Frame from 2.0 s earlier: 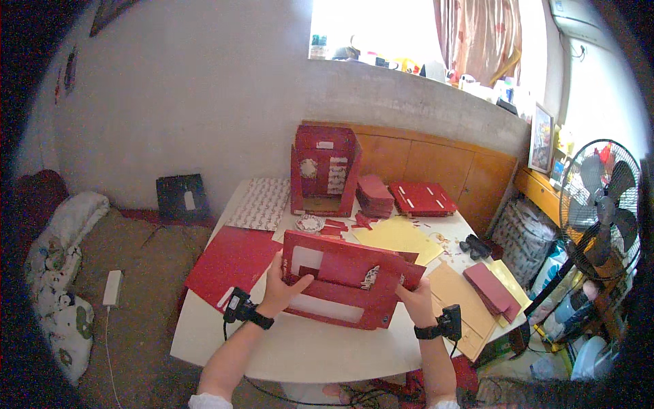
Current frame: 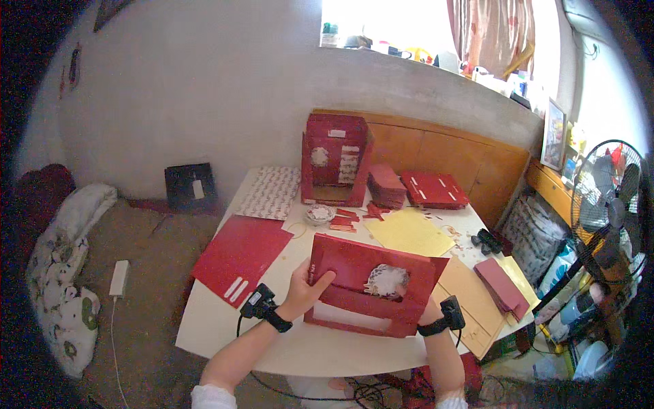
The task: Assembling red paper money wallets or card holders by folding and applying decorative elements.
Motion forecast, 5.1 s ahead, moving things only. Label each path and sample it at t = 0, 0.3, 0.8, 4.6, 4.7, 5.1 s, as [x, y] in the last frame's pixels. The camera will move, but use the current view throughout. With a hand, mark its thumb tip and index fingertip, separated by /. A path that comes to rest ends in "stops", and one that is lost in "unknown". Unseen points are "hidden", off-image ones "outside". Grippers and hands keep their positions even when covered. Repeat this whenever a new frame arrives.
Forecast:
red money wallets with white wreath decoration: [382, 280] [382, 280] [381, 281] [374, 294] stops

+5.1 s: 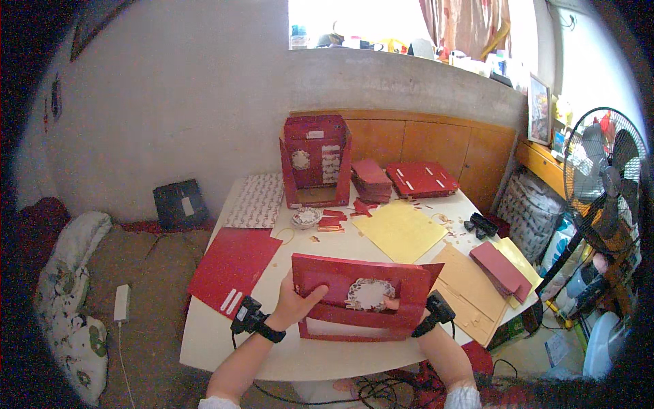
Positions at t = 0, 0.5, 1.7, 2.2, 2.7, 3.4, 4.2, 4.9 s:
red cardboard wallet package with windows: [361, 298] [352, 289] [361, 288] [361, 280] [363, 285] [371, 291] [371, 284] [376, 289]
red money wallets with white wreath decoration: [367, 294] [355, 270] [330, 289] hidden hidden hidden hidden hidden
left hand: [326, 287]/[315, 264] [313, 268]/[307, 256] [327, 298]/[328, 278] [321, 285]/[325, 271] [331, 292]/[339, 274] [338, 306]/[349, 284] [337, 300]/[347, 278] [342, 313]/[351, 285]

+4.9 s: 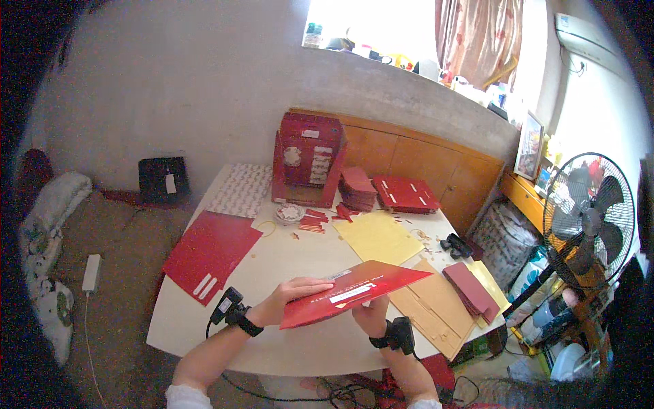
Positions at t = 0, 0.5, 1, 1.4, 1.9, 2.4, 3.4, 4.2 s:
left hand: [316, 311]/[329, 285] [316, 311]/[328, 285] [316, 311]/[329, 281] [317, 304]/[324, 273] stops
right hand: [347, 297]/[354, 282] [347, 294]/[354, 281] [350, 296]/[353, 284] [343, 305]/[346, 290] [322, 325]/[325, 317] [318, 327]/[323, 314] [328, 317]/[330, 305] [327, 315]/[327, 304]

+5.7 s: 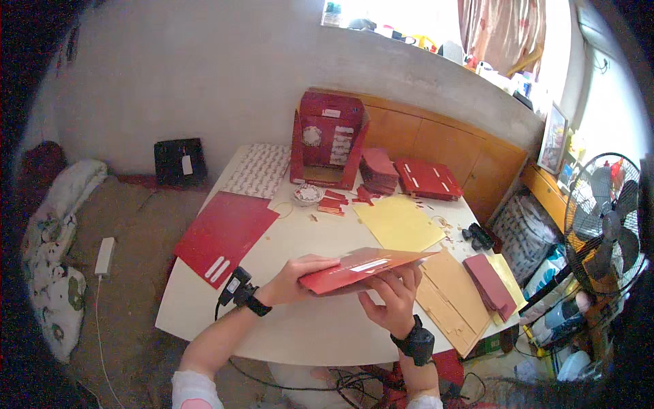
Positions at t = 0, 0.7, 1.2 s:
red cardboard wallet package with windows: [364, 271] [370, 266] [342, 250]
left hand: [325, 291]/[336, 261] [328, 287]/[340, 265] [316, 257]/[315, 246]
right hand: [365, 291]/[370, 280] [363, 279]/[378, 270] [370, 267]/[394, 239]

